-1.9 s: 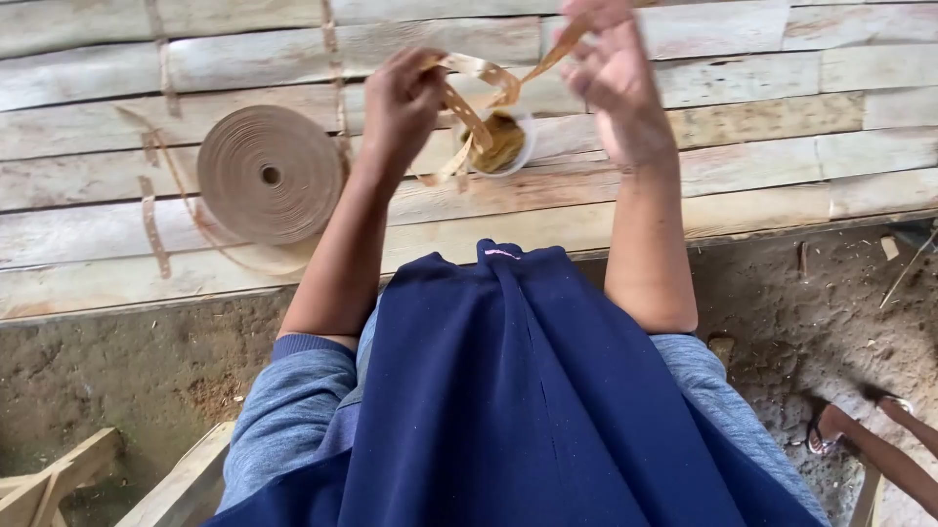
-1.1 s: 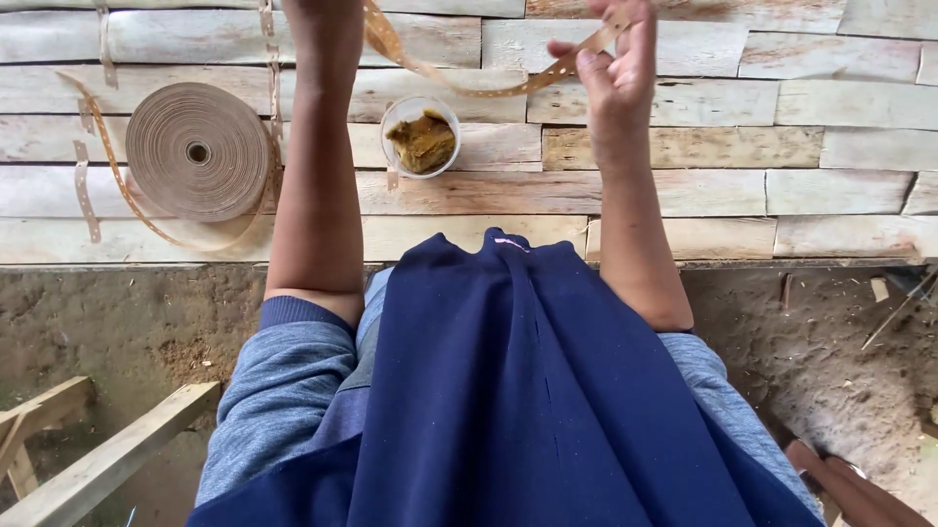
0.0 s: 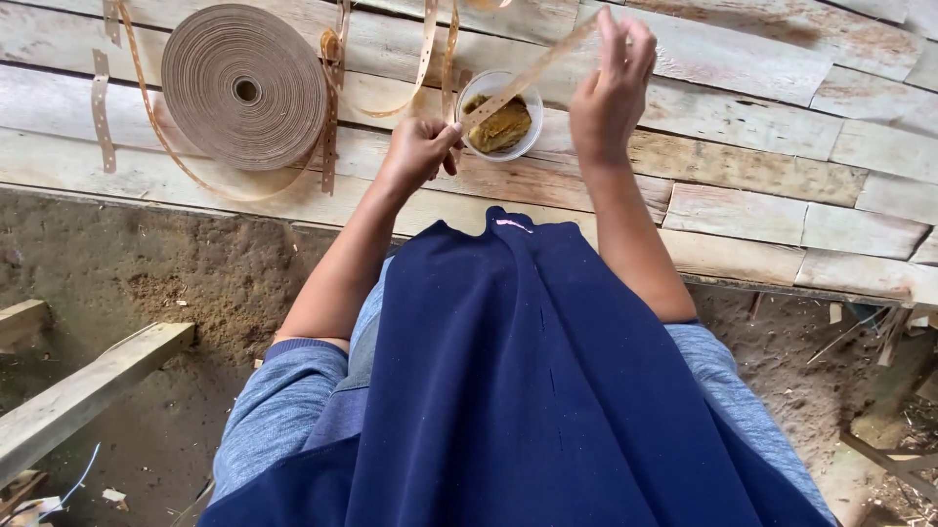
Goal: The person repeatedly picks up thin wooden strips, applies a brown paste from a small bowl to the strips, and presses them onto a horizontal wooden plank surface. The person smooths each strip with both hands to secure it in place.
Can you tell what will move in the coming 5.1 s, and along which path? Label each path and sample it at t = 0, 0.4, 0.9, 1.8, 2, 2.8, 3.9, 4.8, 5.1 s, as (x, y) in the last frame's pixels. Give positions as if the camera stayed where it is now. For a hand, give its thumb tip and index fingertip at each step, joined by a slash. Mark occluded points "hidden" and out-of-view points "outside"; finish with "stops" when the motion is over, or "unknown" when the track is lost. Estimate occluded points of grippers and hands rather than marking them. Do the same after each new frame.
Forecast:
perforated brown paper tape strip: (513, 88) (510, 88) (442, 42) (652, 52) (627, 67) (618, 71) (603, 96) (621, 90) (631, 91)
left hand: (462, 124)/(463, 150) (464, 124)/(464, 150) (396, 42)/(438, 60) (598, 16)/outside outside (619, 6)/outside (632, 24)/outside outside outside
right hand: (603, 74)/(590, 16) (470, 164)/(469, 106) (476, 161)/(478, 103) (660, 1)/(651, 5) (637, 10)/(628, 18) (626, 22)/(623, 35) (622, 24)/(608, 29) (670, 2)/(678, 5) (677, 19)/(687, 19)

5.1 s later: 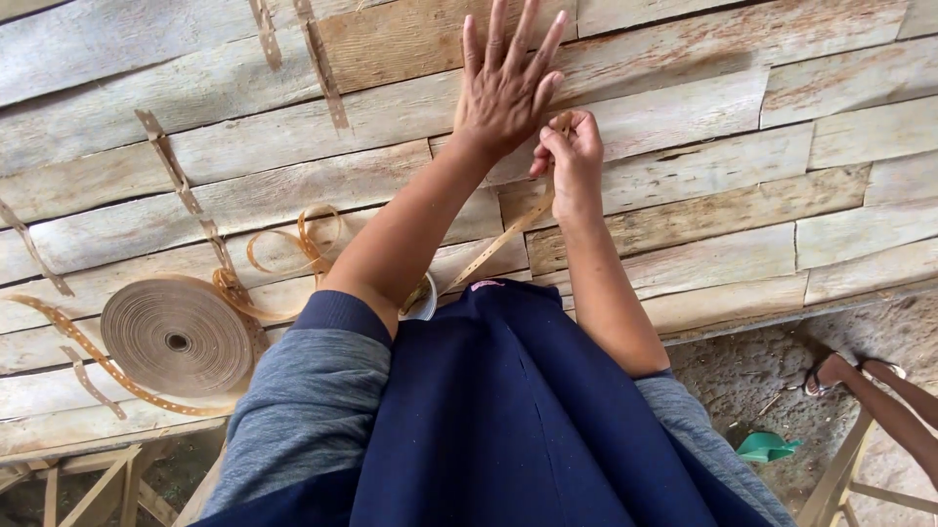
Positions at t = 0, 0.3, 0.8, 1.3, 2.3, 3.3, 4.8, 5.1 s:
perforated brown paper tape strip: (519, 225) (522, 219) (523, 223) (523, 225) (507, 301) (373, 300) (468, 310) (443, 234)
left hand: (560, 74)/(559, 14) (559, 70)/(560, 13) (546, 102)/(554, 51) (526, 28)/outside (510, 323)/(516, 250) (367, 332)/(376, 354) (421, 228)/(464, 247) (420, 151)/(424, 159)
right hand: (544, 130)/(555, 126) (541, 134)/(552, 129) (551, 132)/(555, 132) (546, 127)/(551, 124) (531, 260)/(523, 262) (400, 342)/(364, 312) (458, 302)/(459, 309) (447, 265)/(452, 276)

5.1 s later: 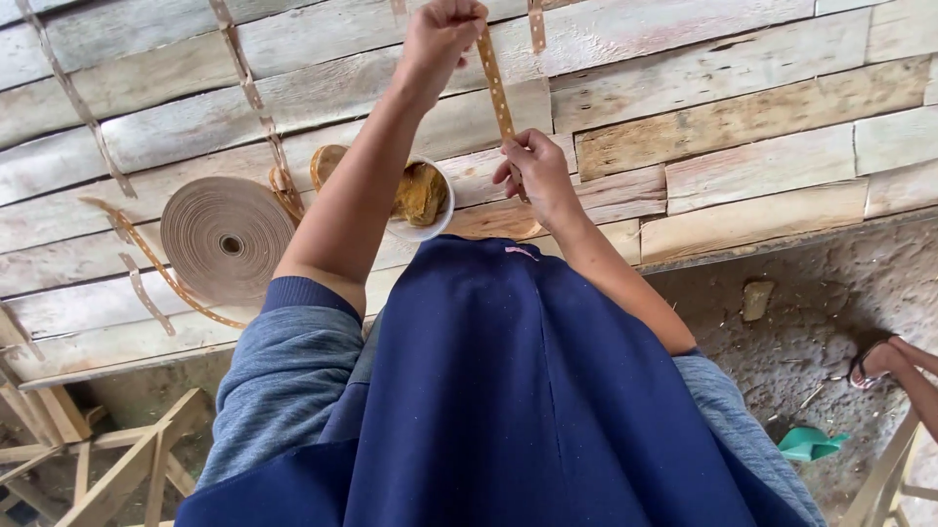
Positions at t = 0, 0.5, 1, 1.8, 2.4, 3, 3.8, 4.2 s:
perforated brown paper tape strip: (501, 110) (496, 96) (496, 98) (497, 106) (499, 111) (500, 108) (516, 194) (500, 153)
left hand: (482, 24)/(487, 28) (467, 10)/(470, 5) unknown
right hand: (505, 140)/(509, 155) (496, 124)/(497, 136) (494, 123)/(496, 133) (495, 124)/(494, 139) (496, 121)/(494, 137) (498, 123)/(490, 135) (483, 103)/(483, 112) (486, 43)/(532, 3)

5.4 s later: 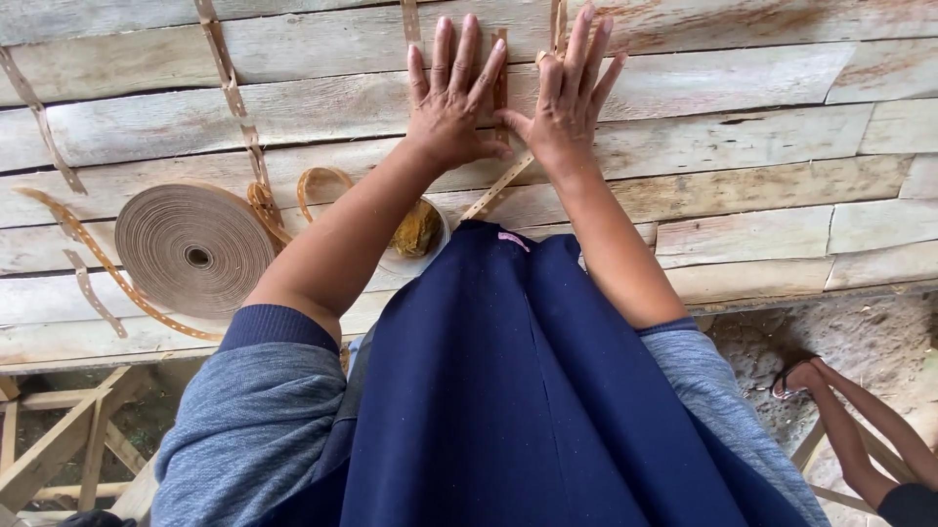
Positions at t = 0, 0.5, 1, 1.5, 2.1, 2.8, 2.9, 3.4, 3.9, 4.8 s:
perforated brown paper tape strip: (500, 184) (503, 185) (497, 194) (514, 221) (536, 220) (503, 253) (459, 262) (375, 260) (339, 264) (613, 278)
left hand: (513, 159)/(503, 42) (518, 154)/(505, 44) (519, 142)/(500, 41) (499, 63)/(493, 10) (585, 75)/(599, 18) (472, 284)/(490, 285) (427, 297)/(442, 305) (368, 279)/(381, 301) (300, 303)/(318, 327) (548, 257)/(568, 212)
right hand: (488, 113)/(543, 61) (490, 121)/(533, 62) (485, 148)/(536, 96) (572, 142)/(582, 146) (588, 165)/(591, 166) (566, 216)/(571, 194) (530, 212)/(528, 193) (425, 241)/(396, 227) (389, 277)/(371, 232) (615, 234)/(598, 235)

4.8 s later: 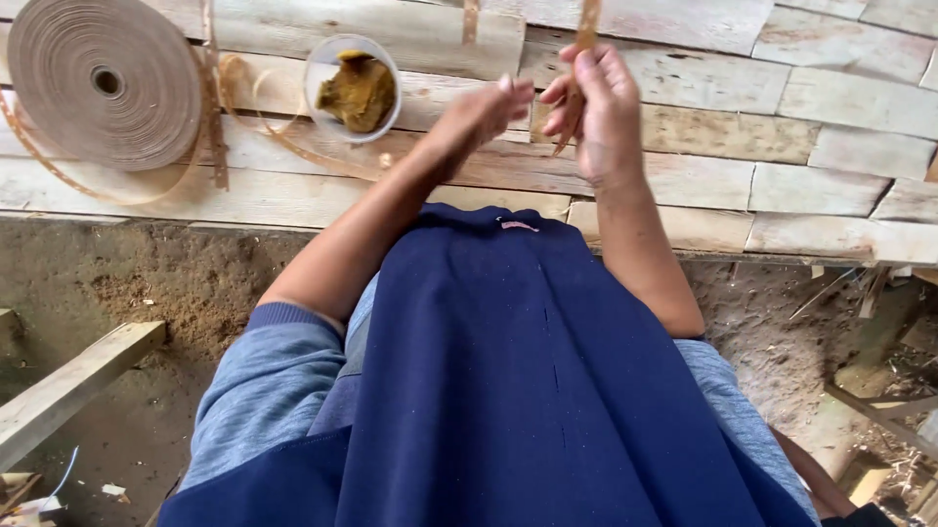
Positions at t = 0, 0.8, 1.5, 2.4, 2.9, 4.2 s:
perforated brown paper tape strip: (572, 114) (524, 94) (525, 76) (524, 135) (514, 135) (521, 142)
left hand: (511, 84)/(532, 79) (535, 5)/(525, 2) (534, 5)/outside (531, 43)/(539, 6) (528, 52)/(537, 9) (531, 104)/(538, 11)
right hand: (578, 56)/(562, 60) (524, 83)/(521, 97) (520, 83)/(516, 96) (519, 90)/(516, 106) (514, 94)/(514, 111) (519, 108)/(518, 121)

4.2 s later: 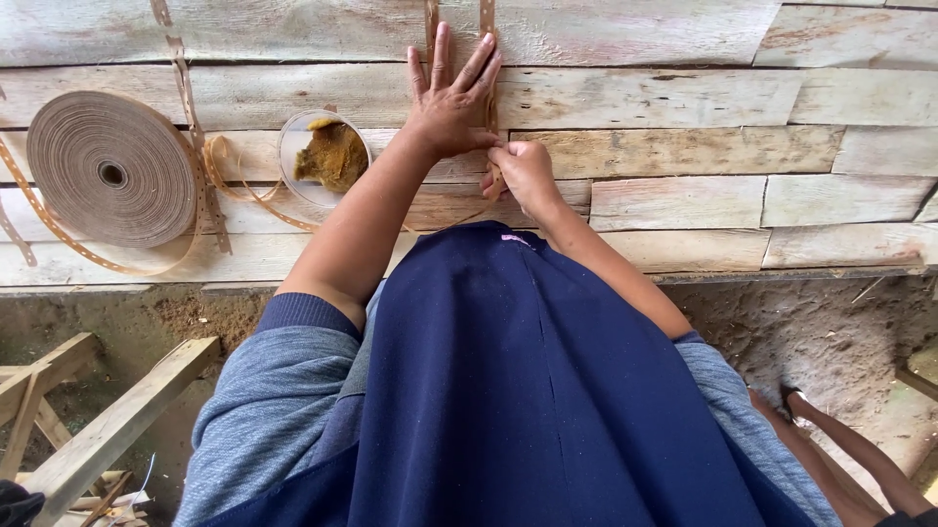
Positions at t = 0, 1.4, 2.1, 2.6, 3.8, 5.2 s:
perforated brown paper tape strip: (495, 187) (492, 159) (497, 155) (503, 131) (508, 168) (553, 117)
left hand: (503, 148)/(500, 54) (493, 146)/(476, 41) (495, 143)/(488, 76) (491, 144)/(497, 94) (499, 149)/(490, 67) (579, 52)/outside
right hand: (489, 154)/(488, 169) (475, 67)/(519, 39) (478, 66)/(522, 34) (481, 46)/(528, 26) (488, 94)/(520, 67) (551, 126)/(559, 119)

